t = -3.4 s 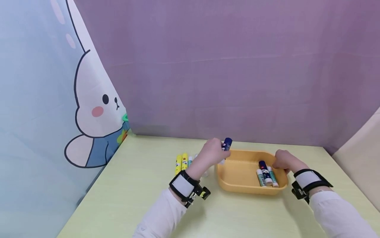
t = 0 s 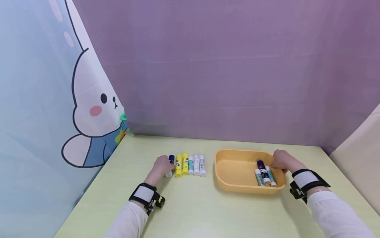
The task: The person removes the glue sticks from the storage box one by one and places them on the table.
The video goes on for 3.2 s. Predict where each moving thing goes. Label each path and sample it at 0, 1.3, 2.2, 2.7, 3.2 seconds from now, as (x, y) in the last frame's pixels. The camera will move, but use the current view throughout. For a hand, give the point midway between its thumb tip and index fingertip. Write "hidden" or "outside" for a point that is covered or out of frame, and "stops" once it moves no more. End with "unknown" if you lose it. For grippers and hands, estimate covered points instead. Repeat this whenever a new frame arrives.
left hand: (170, 165) (170, 167) (172, 163) (177, 146) unknown

